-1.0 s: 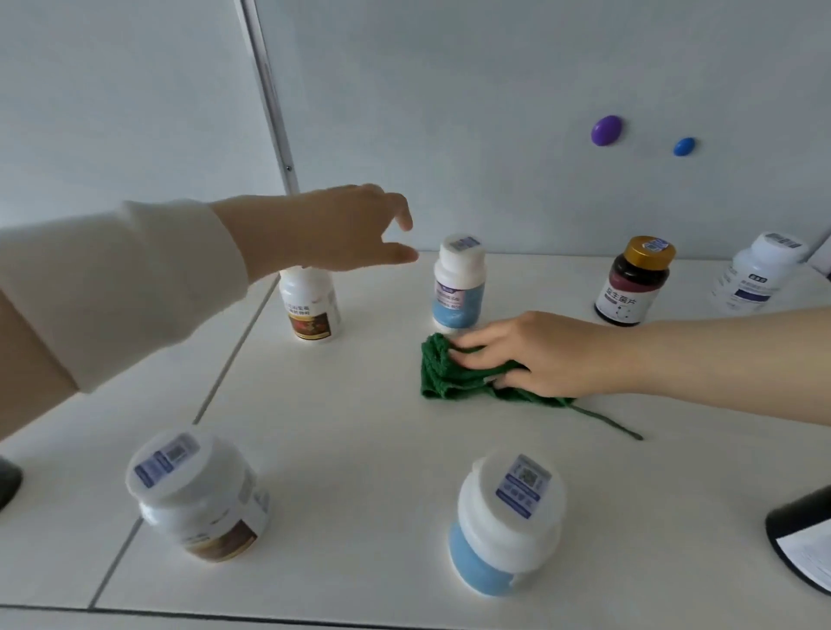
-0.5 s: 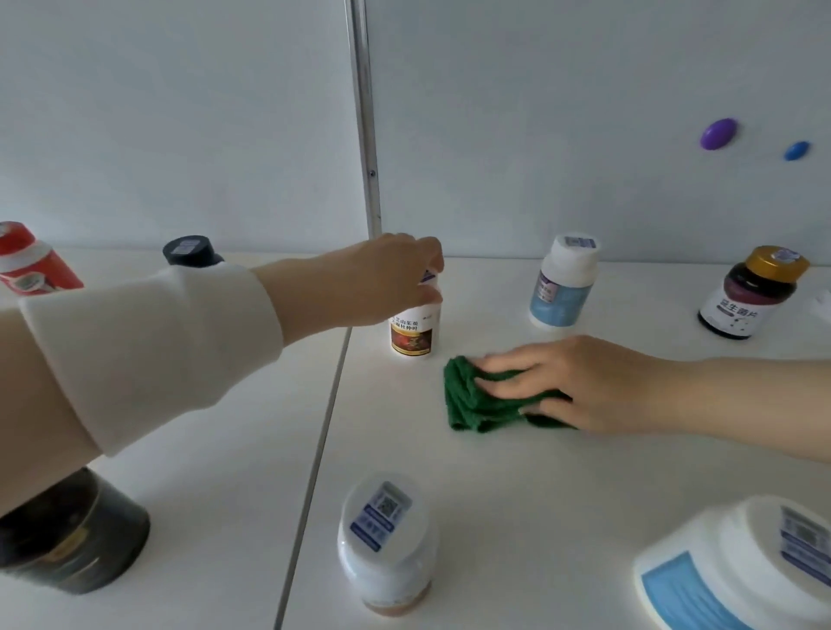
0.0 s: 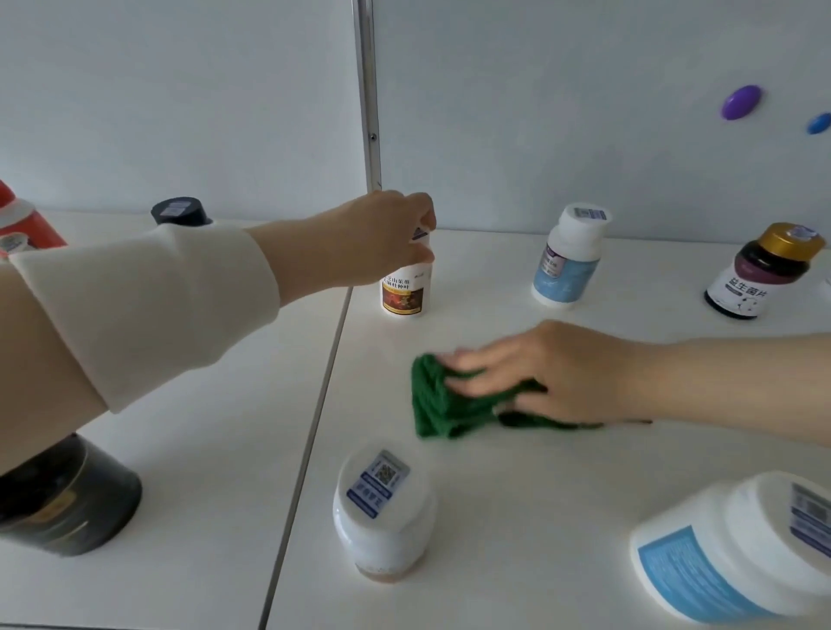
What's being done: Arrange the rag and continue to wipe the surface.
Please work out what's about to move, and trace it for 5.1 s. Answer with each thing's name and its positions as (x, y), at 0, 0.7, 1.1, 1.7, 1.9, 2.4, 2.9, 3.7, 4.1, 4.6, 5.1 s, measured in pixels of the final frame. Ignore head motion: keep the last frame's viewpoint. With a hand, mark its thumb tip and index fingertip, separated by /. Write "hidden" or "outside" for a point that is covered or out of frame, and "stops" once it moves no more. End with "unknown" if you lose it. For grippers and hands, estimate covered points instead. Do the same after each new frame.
green cleaning rag: (465, 400) (373, 359) (274, 322) (275, 311) (265, 327) (304, 262) (191, 347) (29, 377) outside outside outside
left hand: (432, 243)/(429, 219) (358, 189)/(363, 146) (189, 231)/(218, 199) (192, 219)/(224, 201) (192, 223)/(221, 202) (192, 224)/(221, 204) (187, 228)/(222, 185) outside/(35, 185) outside/(32, 185) outside/(8, 154) outside
right hand: (493, 402)/(435, 375) (381, 370)/(331, 328) (283, 344)/(247, 306) (283, 319)/(255, 285) (289, 328)/(249, 295) (309, 259)/(302, 249) (216, 355)/(157, 327) (63, 363)/outside (12, 385)/outside outside outside

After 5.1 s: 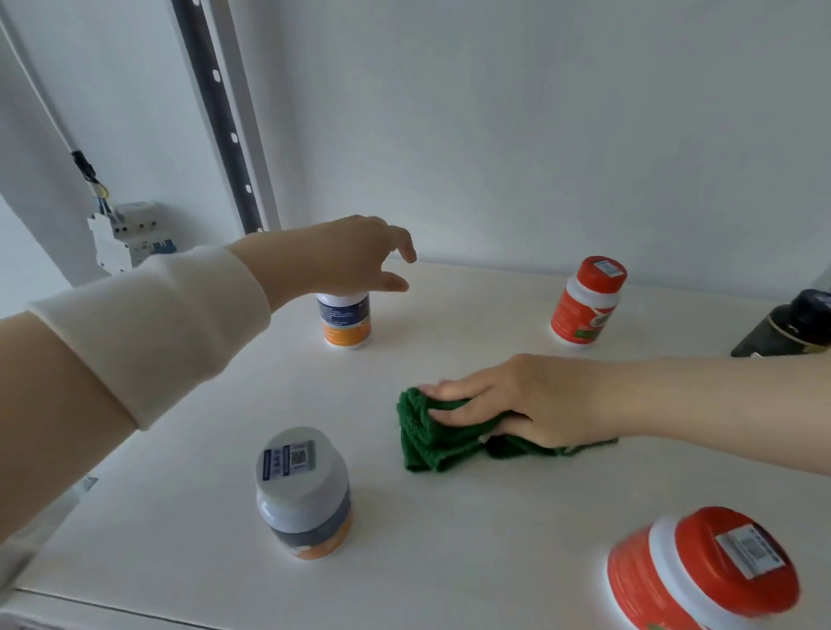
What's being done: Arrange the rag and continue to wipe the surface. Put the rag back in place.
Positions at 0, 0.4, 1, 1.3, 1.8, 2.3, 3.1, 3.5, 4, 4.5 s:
green cleaning rag: (457, 434) (413, 409) (425, 450) (456, 455) (622, 286) outside outside outside outside outside
left hand: (409, 280)/(414, 253) (375, 288)/(374, 269) (375, 284)/(370, 277) (390, 265)/(378, 225) (569, 173)/(476, 162) outside outside outside outside outside
right hand: (485, 426)/(422, 411) (448, 399)/(383, 384) (454, 445)/(385, 437) (453, 436)/(394, 418) (624, 258)/(566, 208) unknown

